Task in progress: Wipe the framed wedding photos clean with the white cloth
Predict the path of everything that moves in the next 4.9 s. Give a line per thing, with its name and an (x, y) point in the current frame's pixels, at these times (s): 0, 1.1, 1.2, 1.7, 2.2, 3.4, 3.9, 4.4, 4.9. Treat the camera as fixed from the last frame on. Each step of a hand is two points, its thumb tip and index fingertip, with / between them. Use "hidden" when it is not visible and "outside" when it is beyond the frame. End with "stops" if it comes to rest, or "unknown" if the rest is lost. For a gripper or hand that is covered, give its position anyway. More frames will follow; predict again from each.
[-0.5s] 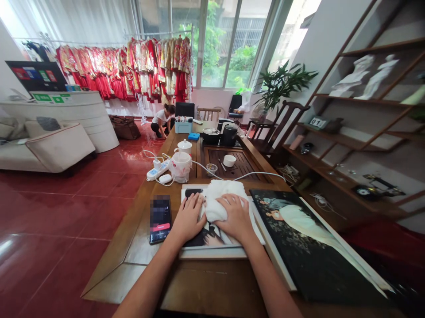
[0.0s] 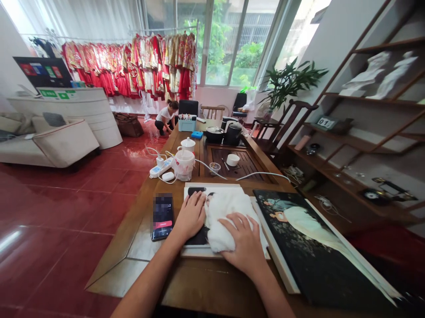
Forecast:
white cloth: (227, 218) (223, 221) (222, 215) (223, 220) (247, 223) (242, 224) (240, 217) (222, 213) (245, 206)
right hand: (222, 246)/(218, 222) (219, 249)/(214, 224) (217, 240)/(213, 217) (213, 248)/(210, 222) (244, 249)/(237, 226) (236, 251)/(230, 228) (235, 242)/(230, 220) (210, 237)/(211, 217) (237, 223)/(237, 209)

